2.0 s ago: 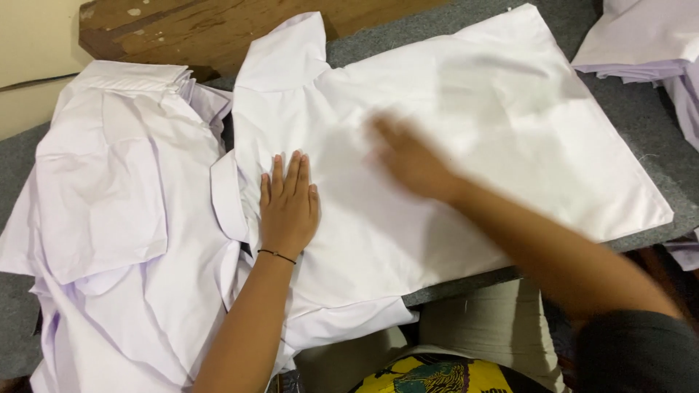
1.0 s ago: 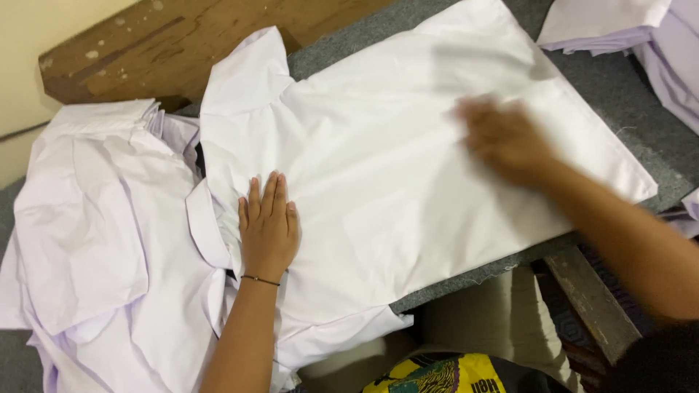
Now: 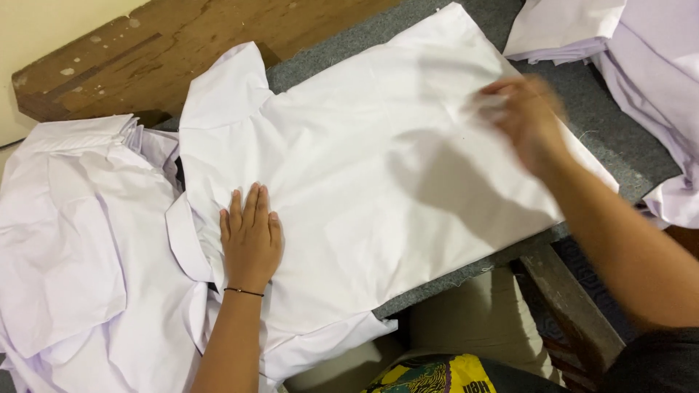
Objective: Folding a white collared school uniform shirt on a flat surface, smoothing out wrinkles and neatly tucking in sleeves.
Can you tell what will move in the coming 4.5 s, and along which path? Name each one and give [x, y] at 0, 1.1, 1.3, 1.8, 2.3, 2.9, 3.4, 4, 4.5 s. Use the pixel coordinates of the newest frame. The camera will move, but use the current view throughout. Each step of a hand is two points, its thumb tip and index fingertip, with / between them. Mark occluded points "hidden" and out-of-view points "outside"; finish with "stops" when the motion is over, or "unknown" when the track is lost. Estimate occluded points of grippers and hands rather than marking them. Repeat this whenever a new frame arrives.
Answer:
left hand: [271, 217]/[262, 188] [273, 218]/[266, 192] [274, 219]/[266, 191] [274, 220]/[266, 192] [273, 219]/[266, 192] [272, 220]/[266, 194] [275, 218]/[267, 191] [280, 96]/[280, 82] [272, 95]/[266, 100]
right hand: [507, 97]/[489, 96] [544, 63]/[508, 77] [536, 73]/[531, 74] [490, 80]/[494, 75] [458, 105]/[461, 76] [395, 124]/[380, 106] [400, 75]/[393, 52] [448, 15]/[436, 9] [455, 10]/[448, 11]

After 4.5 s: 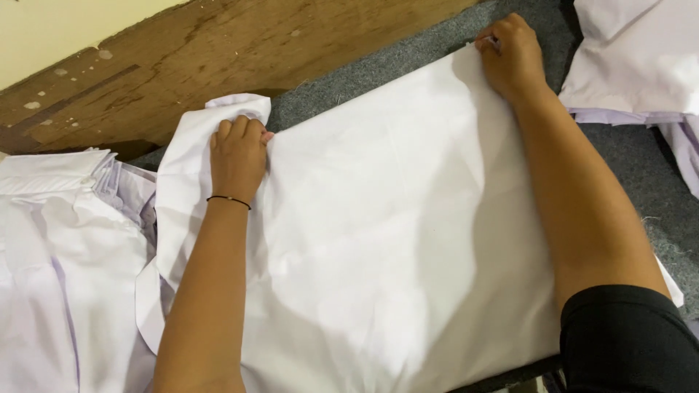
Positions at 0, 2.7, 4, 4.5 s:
left hand: [266, 133]/[259, 139] [295, 173]/[286, 147] stops
right hand: [487, 43]/[479, 43] [499, 55]/[503, 26] outside/[528, 6] [499, 15]/[492, 28]

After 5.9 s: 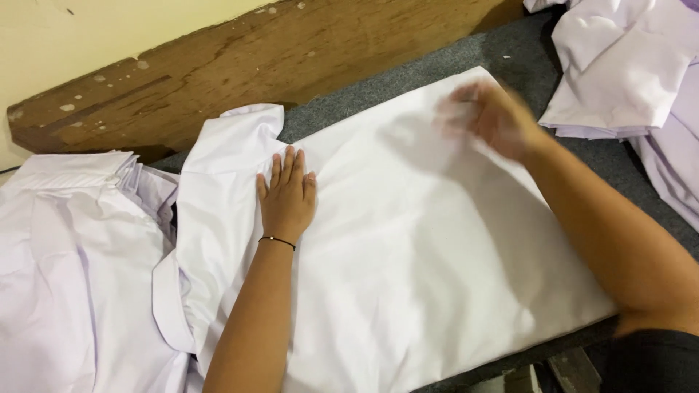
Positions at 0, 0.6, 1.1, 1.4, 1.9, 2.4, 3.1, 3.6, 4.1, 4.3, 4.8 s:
white collared short-sleeved shirt: [388, 249] [388, 249] [380, 249] [374, 248] stops
left hand: [309, 175]/[300, 152] [234, 182]/[235, 162] [188, 173]/[198, 182] [202, 149]/[195, 163] [180, 163]/[178, 141] [283, 211]/[251, 180] [270, 210]/[242, 181] stops
right hand: [485, 79]/[467, 93] [484, 115]/[480, 113] [480, 104]/[483, 94] [445, 101]/[443, 85] [389, 123]/[378, 109] [285, 176]/[273, 159] [271, 173]/[265, 160] [285, 150]/[278, 151] [317, 89]/[320, 108] [313, 113]/[303, 107] [289, 175]/[284, 168]

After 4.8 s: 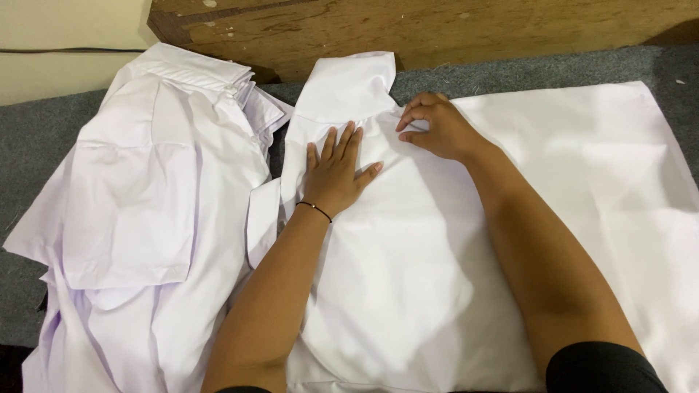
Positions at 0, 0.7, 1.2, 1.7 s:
right hand: [404, 138]/[400, 129] [454, 83]/[451, 59] [384, 123]/[383, 117] [386, 114]/[385, 119]

